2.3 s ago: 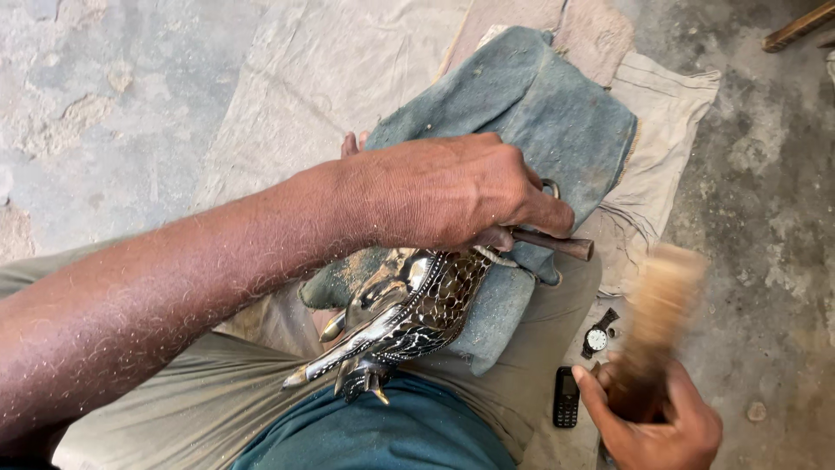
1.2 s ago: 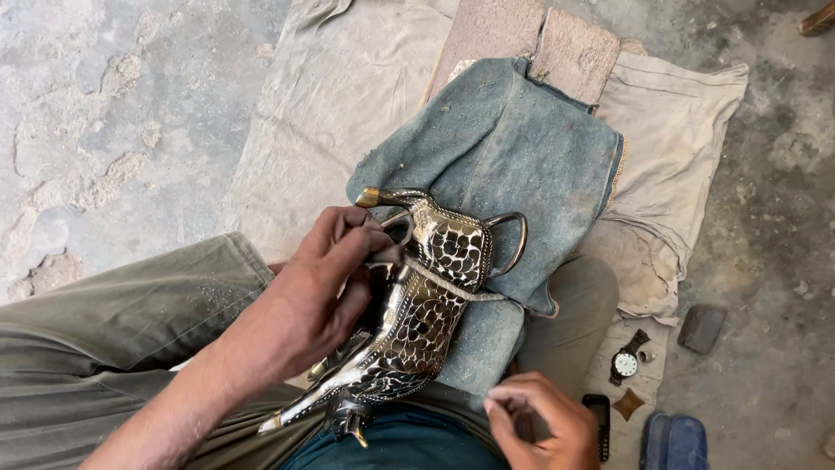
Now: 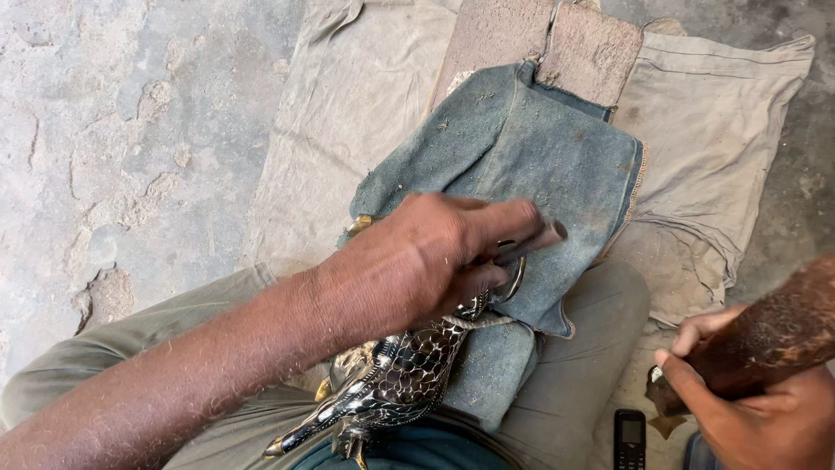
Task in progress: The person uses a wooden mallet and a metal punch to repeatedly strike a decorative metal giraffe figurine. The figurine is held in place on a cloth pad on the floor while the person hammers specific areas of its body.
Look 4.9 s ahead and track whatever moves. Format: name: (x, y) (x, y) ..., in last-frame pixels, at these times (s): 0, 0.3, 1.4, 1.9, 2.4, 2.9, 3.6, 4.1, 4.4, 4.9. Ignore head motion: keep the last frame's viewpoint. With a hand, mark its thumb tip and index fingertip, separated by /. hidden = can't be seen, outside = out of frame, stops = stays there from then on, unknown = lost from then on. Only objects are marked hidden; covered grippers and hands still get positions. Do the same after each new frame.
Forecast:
wooden mallet: (763, 342) (764, 252) (664, 291) (692, 283) (675, 294) (734, 297) (753, 344) (640, 345) (639, 359) (734, 267)
metal punch: (528, 243) (535, 253) (540, 258) (541, 255) (541, 257) (545, 258) (542, 245) (399, 211) (510, 230) (549, 237)
left hand: (515, 281)/(539, 234) (508, 287)/(555, 234) (513, 291)/(566, 235) (518, 288)/(562, 238) (515, 288)/(560, 235) (545, 273)/(589, 229) (502, 281)/(542, 230) (407, 277)/(399, 225) (501, 273)/(499, 250) (526, 279)/(563, 217)
right hand: (669, 362)/(689, 337) (692, 341)/(708, 288) (681, 353)/(681, 305) (681, 351)/(691, 319) (689, 343)/(701, 295) (696, 378)/(712, 344) (708, 326)/(747, 283) (606, 398)/(623, 360) (603, 406)/(615, 363) (730, 352)/(763, 296)

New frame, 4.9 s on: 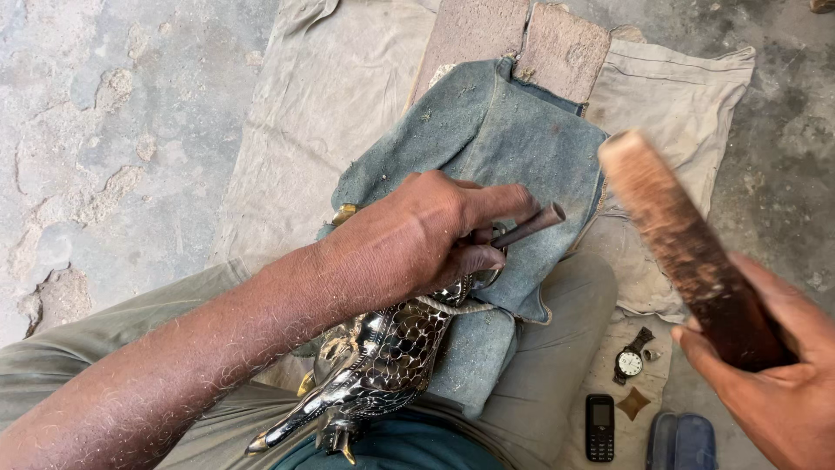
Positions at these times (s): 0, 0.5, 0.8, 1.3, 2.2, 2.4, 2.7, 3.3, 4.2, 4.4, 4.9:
wooden mallet: (691, 255) (678, 263) (758, 245) (674, 321) (636, 348) (627, 355) (612, 365) (735, 188) (632, 198) (760, 116) (769, 271)
metal punch: (528, 226) (527, 225) (532, 226) (436, 230) (417, 282) (476, 212) (497, 228) (464, 220) (458, 223) (468, 216) (523, 242)
left hand: (506, 267)/(541, 206) (508, 265)/(533, 209) (505, 264)/(535, 213) (426, 271)/(442, 223) (409, 316)/(426, 281) (479, 269)/(475, 238) (487, 281)/(492, 231) (477, 263)/(439, 241) (470, 267)/(434, 246) (476, 265)/(441, 241) (505, 277)/(528, 223)
right hand: (689, 333)/(717, 281) (691, 326)/(708, 300) (687, 342)/(704, 316) (607, 362)/(642, 313) (517, 261)/(519, 247) (519, 275)/(533, 246) (545, 384)/(571, 342) (721, 294)/(734, 275) (705, 246)/(721, 231) (721, 228)/(737, 215) (683, 328)/(706, 307)

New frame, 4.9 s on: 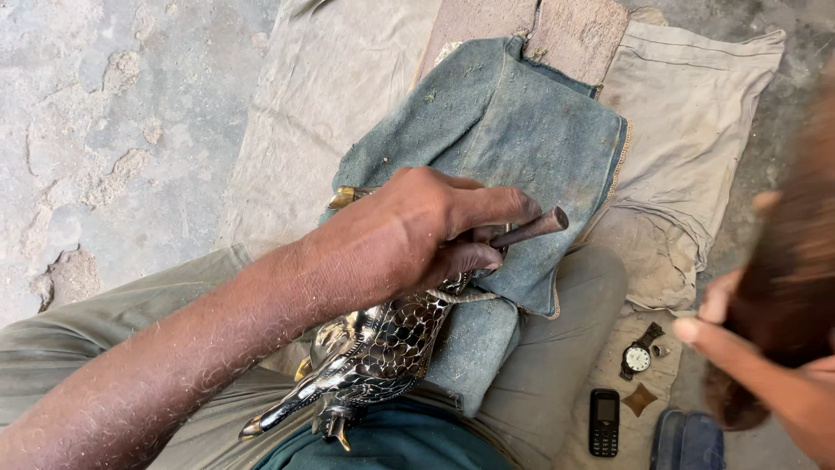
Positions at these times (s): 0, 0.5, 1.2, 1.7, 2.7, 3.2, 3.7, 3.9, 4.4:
wooden mallet: (789, 268) (717, 279) (569, 229) (644, 167) (562, 285) (566, 286) (545, 307) (585, 407) (615, 358)
metal punch: (528, 230) (532, 234) (362, 305) (424, 242) (412, 236) (437, 274) (423, 275) (428, 289) (379, 299)
patterned metal animal figurine: (395, 326) (395, 326) (420, 291) (456, 251) (447, 258) (445, 256) (445, 253) (454, 259) (415, 307)
thin rope: (459, 298) (459, 298) (428, 268) (444, 201) (458, 274) (468, 325) (433, 324) (445, 384) (377, 380)
left hand: (508, 266)/(534, 210) (513, 269)/(539, 221) (362, 334)/(354, 316) (429, 269)/(410, 260) (403, 262)/(386, 254) (417, 297)/(412, 260) (405, 291)/(395, 275) (411, 310)/(395, 295) (381, 300)/(371, 272)
right hand: (695, 325)/(720, 304) (690, 352)/(714, 292) (517, 301)/(539, 229) (554, 241)/(600, 170) (515, 330)/(532, 282) (548, 333)/(554, 306) (559, 316)/(565, 298) (554, 407)/(556, 387) (583, 348)/(595, 335)

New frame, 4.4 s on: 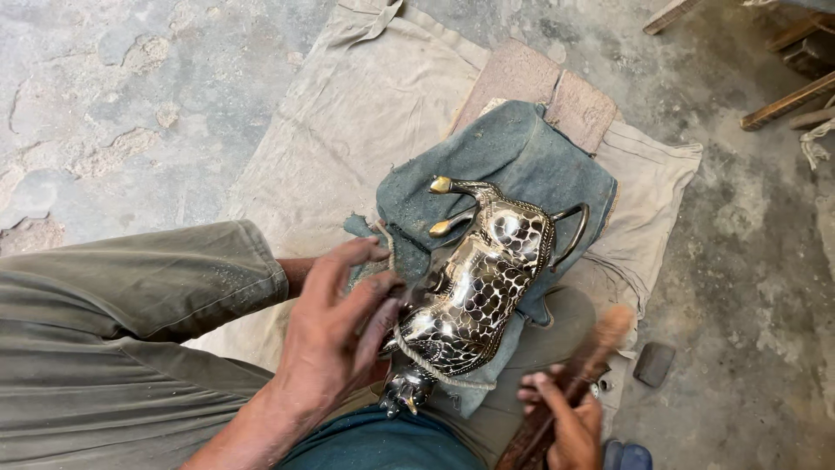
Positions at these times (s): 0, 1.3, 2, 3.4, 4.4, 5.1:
wooden mallet: (568, 389) (751, 327) (734, 337) (733, 346) (743, 379) (741, 288)
metal punch: (398, 298) (564, 267) (557, 271) (555, 268) (545, 269) (542, 265)
left hand: (398, 300)/(397, 271) (537, 299)/(591, 252) (519, 303)/(573, 258) (534, 301)/(564, 253) (513, 302)/(553, 255) (513, 299)/(542, 246)
right hand: (542, 378)/(551, 367) (655, 374)/(678, 338) (654, 377)/(675, 343) (653, 387)/(685, 345) (690, 371)/(729, 329) (685, 375)/(705, 326)

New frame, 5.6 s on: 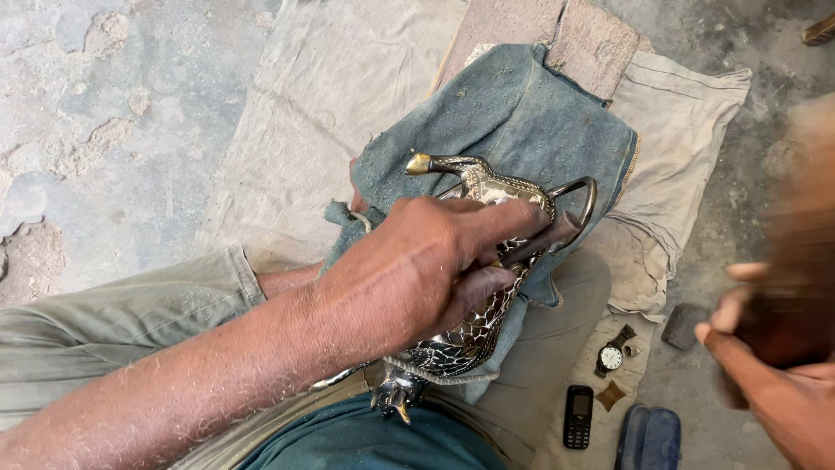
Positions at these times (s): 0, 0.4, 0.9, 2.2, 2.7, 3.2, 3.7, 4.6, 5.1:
wooden mallet: (793, 274) (771, 339) (768, 327) (747, 338) (755, 291) (666, 312) (774, 306) (802, 379) (777, 313)
metal punch: (540, 243) (547, 255) (558, 271) (557, 270) (553, 271) (550, 278) (552, 275) (564, 289) (546, 282)
left hand: (509, 286)/(542, 226) (523, 290)/(557, 234) (511, 302)/(561, 251) (513, 299)/(567, 250) (512, 301)/(556, 253) (514, 303)/(563, 257) (515, 304)/(561, 261) (527, 313)/(578, 274) (518, 312)/(563, 268)
right hand: (713, 337)/(738, 281) (706, 338)/(750, 284) (693, 352)/(722, 317) (674, 355)/(708, 313) (675, 344)/(698, 301) (691, 368)/(691, 321) (691, 373)/(718, 321) (709, 367)/(748, 327) (687, 380)/(709, 347)

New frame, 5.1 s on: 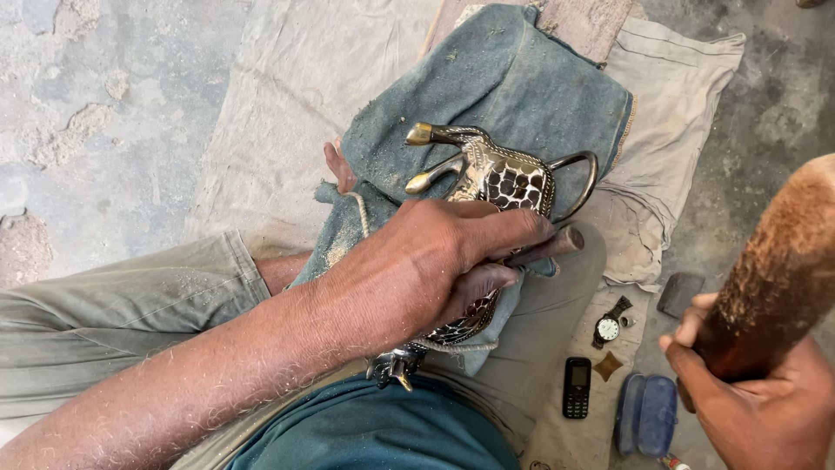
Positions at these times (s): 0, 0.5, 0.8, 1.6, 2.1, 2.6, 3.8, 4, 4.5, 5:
wooden mallet: (772, 274) (665, 289) (752, 302) (708, 272) (678, 267) (764, 269) (676, 290) (754, 347) (752, 353) (762, 333)
metal punch: (544, 248) (546, 258) (552, 260) (548, 259) (543, 253) (547, 252) (546, 266) (549, 250) (541, 261) (530, 275)
left hand: (517, 280)/(562, 232) (501, 286)/(558, 232) (501, 290)/(560, 243) (504, 285)/(552, 237) (506, 280)/(551, 234) (508, 280)/(551, 234) (510, 291)/(552, 244) (503, 289)/(556, 234) (512, 287)/(548, 241) (504, 301)/(542, 265)
right hand: (684, 345)/(705, 311) (690, 340)/(693, 293) (684, 341)/(703, 306) (681, 343)/(695, 299) (677, 335)/(691, 287) (694, 335)/(697, 288) (707, 348)/(726, 314) (706, 339)/(709, 310) (694, 327)/(737, 287) (673, 352)/(704, 337)

